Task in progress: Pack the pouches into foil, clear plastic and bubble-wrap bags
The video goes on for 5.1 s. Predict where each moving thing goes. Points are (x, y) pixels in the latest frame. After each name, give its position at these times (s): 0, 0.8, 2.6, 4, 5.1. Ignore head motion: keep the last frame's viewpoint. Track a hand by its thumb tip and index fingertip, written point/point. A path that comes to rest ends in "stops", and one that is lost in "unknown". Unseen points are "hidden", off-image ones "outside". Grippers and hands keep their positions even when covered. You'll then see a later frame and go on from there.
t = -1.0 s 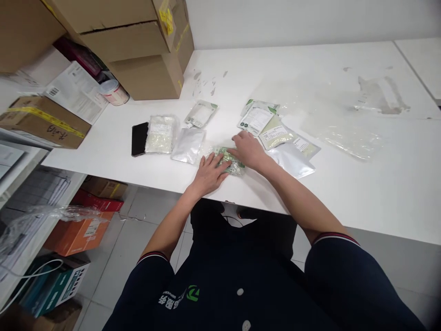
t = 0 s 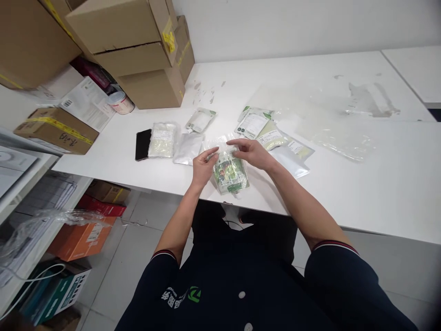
green printed spout pouch in clear plastic: (229, 172) (215, 168) (214, 148) stops
silver foil pouch: (291, 163) (291, 163) (291, 163) (287, 167) (253, 195)
clear plastic bag: (347, 143) (347, 143) (245, 151) (242, 174) (254, 174)
left hand: (219, 154)/(218, 148) (213, 157)/(209, 153) (226, 146)/(227, 146) (237, 205)/(242, 192) (236, 200)/(241, 197)

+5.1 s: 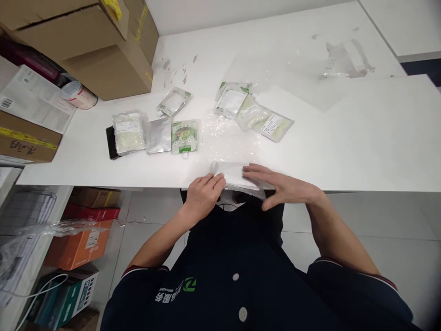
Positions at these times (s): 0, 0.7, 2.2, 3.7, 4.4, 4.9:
silver foil pouch: (238, 177) (239, 153) (239, 157) (221, 173) (175, 160) (168, 151)
clear plastic bag: (234, 154) (230, 140) (235, 154) (220, 170) (175, 159) (168, 151)
clear plastic bag: (314, 89) (314, 89) (314, 89) (314, 89) (314, 89) (304, 81)
left hand: (219, 184)/(225, 180) (235, 160)/(234, 147) (226, 162)/(234, 154) (215, 156)/(208, 148) (189, 164)/(180, 149) (190, 157)/(186, 145)
right hand: (254, 201)/(240, 173) (252, 154)/(255, 158) (235, 149)/(237, 138) (221, 153)/(222, 153) (183, 147)/(186, 143) (307, 100)/(315, 93)

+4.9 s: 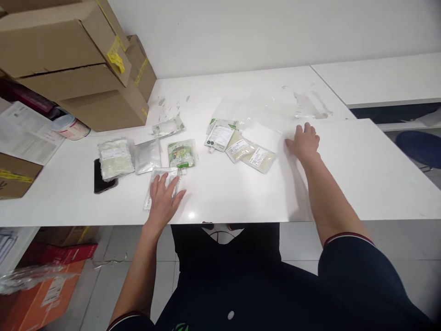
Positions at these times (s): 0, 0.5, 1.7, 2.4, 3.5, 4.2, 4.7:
pale green labelled foil pouch: (260, 158) (260, 158) (235, 173) (224, 202) (221, 203) (222, 208) (226, 184)
clear plastic bag: (283, 124) hidden (196, 180) (231, 195) (236, 195) (234, 198) (239, 181)
left hand: (183, 191)/(179, 178) (206, 177)/(207, 170) (184, 188)/(178, 179) (233, 212)/(241, 218) (206, 226)/(207, 222) (206, 209)/(207, 209) (215, 164)/(213, 170)

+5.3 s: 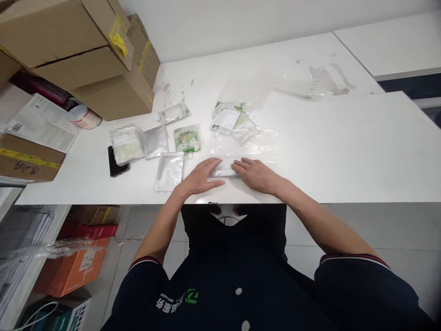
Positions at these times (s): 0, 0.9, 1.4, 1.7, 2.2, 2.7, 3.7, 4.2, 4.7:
pale green labelled foil pouch: (227, 168) (229, 169) (227, 179) (229, 173) (226, 175) (212, 184) (189, 166) (188, 170) (188, 170)
clear plastic bag: (243, 154) (242, 164) (236, 172) (235, 161) (226, 174) (212, 184) (189, 166) (188, 170) (188, 170)
clear plastic bag: (254, 90) (254, 90) (254, 90) (254, 90) (254, 90) (254, 90) (254, 92) (265, 77) (237, 162)
left hand: (222, 179)/(223, 162) (214, 174)/(213, 171) (231, 160)/(223, 163) (228, 157)/(225, 150) (225, 159)/(224, 141) (213, 161)/(210, 153) (204, 171)/(202, 160) (206, 171)/(201, 158) (211, 169)/(219, 171)
right hand: (243, 175)/(231, 169) (236, 177)/(235, 165) (236, 177)/(234, 173) (246, 164)/(248, 150) (236, 160)/(234, 153) (219, 163)/(223, 163) (250, 101)/(253, 100) (292, 79)/(292, 86) (253, 156)/(264, 139)

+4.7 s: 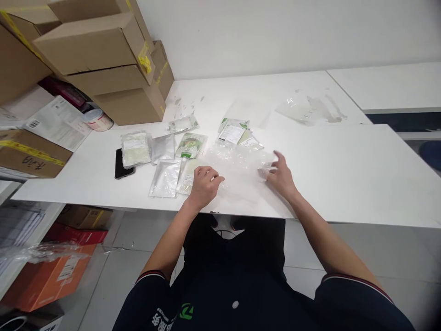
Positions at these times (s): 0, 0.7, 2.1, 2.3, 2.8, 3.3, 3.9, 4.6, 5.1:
pale green labelled foil pouch: (250, 143) (250, 143) (334, 122) (259, 168) (242, 182) (241, 191) (237, 179) (238, 190) (239, 174)
clear plastic bag: (241, 173) (244, 160) (254, 166) (258, 171) (255, 166) (253, 167) (244, 169) (246, 176) (249, 174)
left hand: (217, 177)/(223, 180) (222, 193)/(229, 194) (244, 197)/(251, 196) (244, 201)/(252, 197) (222, 199)/(226, 201) (228, 201)/(233, 200) (219, 168)/(220, 169) (232, 199)/(233, 186) (224, 173)/(214, 160)
right hand: (257, 169)/(267, 154) (274, 120)/(263, 129) (357, 130)/(358, 116) (281, 161)/(277, 151) (251, 176)/(247, 171) (253, 216)/(244, 192) (240, 172)/(243, 172) (256, 199)/(242, 190) (249, 161)/(249, 165)

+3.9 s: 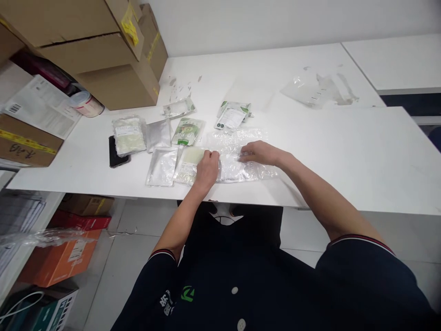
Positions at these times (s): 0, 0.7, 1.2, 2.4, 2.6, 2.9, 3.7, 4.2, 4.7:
pale green labelled foil pouch: (236, 167) (236, 179) (238, 162) (242, 163) (240, 163) (229, 165) (217, 163) (220, 165) (223, 163)
clear plastic bag: (243, 156) (244, 164) (248, 162) (248, 157) (245, 154) (236, 153) (230, 161) (233, 165) (234, 164)
bubble-wrapped pale green pouch: (129, 135) (129, 135) (129, 135) (129, 135) (129, 135) (129, 135) (128, 135) (147, 125) (145, 124)
left hand: (217, 156)/(218, 157) (230, 188)/(231, 174) (222, 161)/(211, 147) (236, 157)/(231, 155) (233, 157)/(230, 144) (233, 155)/(236, 131) (138, 142)/(123, 137) (154, 137)/(145, 128) (126, 171)/(115, 166)
right hand: (239, 160)/(242, 160) (255, 187)/(240, 178) (248, 149)/(249, 153) (263, 154)/(264, 145) (251, 148)/(253, 139) (245, 147)/(245, 132) (235, 153)/(244, 151) (238, 153)/(245, 152) (239, 154)/(247, 153)

